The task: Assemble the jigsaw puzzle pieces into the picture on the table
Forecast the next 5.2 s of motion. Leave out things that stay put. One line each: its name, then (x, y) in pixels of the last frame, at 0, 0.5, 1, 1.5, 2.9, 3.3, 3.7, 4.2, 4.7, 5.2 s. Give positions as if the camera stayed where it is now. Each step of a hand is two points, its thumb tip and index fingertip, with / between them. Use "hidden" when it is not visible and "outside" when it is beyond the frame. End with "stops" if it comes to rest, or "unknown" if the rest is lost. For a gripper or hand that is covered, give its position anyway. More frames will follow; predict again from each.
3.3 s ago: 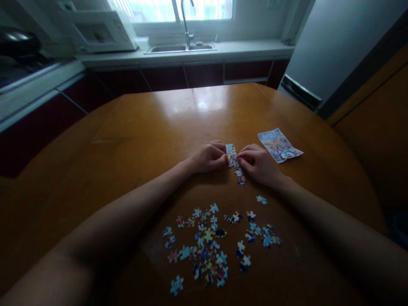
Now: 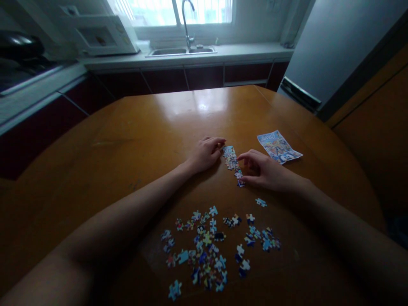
left hand: (219, 149)/(225, 142) (219, 149)/(226, 143) (220, 149)/(226, 144) (222, 151)/(228, 149) (220, 154)/(227, 160) stops
right hand: (242, 178)/(236, 163) (242, 184)/(234, 162) (244, 162)/(239, 160) (248, 159)/(241, 162) (247, 162)/(240, 164) stops

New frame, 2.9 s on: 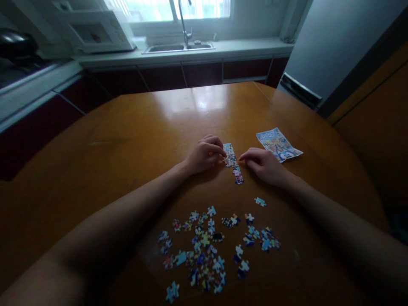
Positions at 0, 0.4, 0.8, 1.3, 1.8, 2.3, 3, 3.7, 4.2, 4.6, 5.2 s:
left hand: (219, 153)/(226, 159) (219, 153)/(226, 159) (219, 153)/(226, 159) (219, 153)/(226, 159) (218, 153)/(226, 159) (219, 153)/(226, 159) (218, 153)/(226, 159) (218, 153)/(226, 159) (217, 154)/(219, 161) stops

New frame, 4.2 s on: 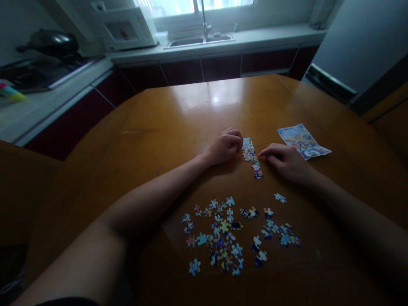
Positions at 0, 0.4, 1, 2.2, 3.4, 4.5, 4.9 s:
left hand: (235, 146)/(237, 153) (234, 147)/(236, 153) (234, 147)/(236, 153) (235, 148)/(237, 154) (237, 149)/(248, 155) stops

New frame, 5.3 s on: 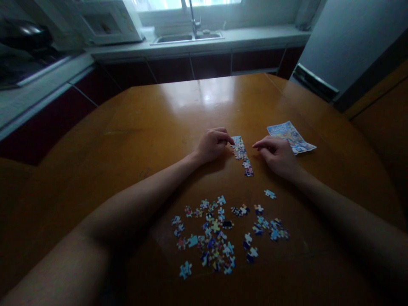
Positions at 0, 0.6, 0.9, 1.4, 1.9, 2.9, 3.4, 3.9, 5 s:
right hand: (261, 148)/(253, 150) (260, 150)/(252, 152) (259, 150)/(252, 152) (259, 150)/(253, 152) (258, 150)/(253, 153) (256, 154)/(248, 156) stops

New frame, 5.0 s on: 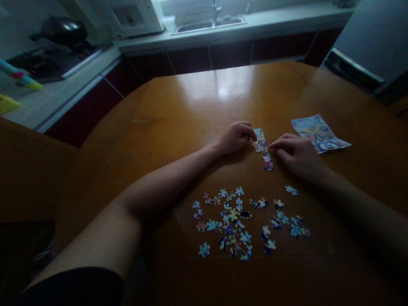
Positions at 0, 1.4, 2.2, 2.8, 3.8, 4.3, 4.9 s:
right hand: (275, 149)/(268, 152) (272, 151)/(264, 153) (275, 151)/(268, 149) (265, 174)/(259, 174) (233, 251)/(236, 254) (231, 258)/(233, 260) (253, 207)/(254, 211)

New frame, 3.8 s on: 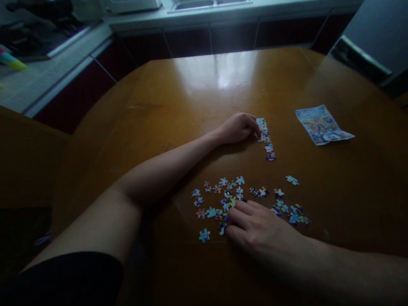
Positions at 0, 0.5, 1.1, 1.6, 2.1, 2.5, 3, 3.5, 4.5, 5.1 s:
small reddish multicolored puzzle piece: hidden hidden (250, 198) (266, 176) stops
blue and purple puzzle piece: (296, 210) (296, 210) (296, 210) (296, 210) hidden hidden hidden hidden (276, 138) (273, 135)
left hand: (249, 132)/(261, 139) (250, 132)/(260, 138) (251, 131)/(259, 137) (250, 130)/(259, 136) (250, 130)/(258, 136) (250, 130)/(258, 137) (250, 130)/(258, 137) (250, 130)/(259, 137) (258, 126)/(266, 126) (263, 142)/(262, 140)
right hand: (231, 237)/(234, 239) (230, 243)/(231, 244) (254, 195)/(255, 199) (271, 177)/(275, 182) (291, 208)/(288, 210) (290, 209)/(281, 209) (291, 198)/(283, 203) (291, 192)/(287, 200) (275, 138)/(274, 138) (276, 128)/(272, 136)

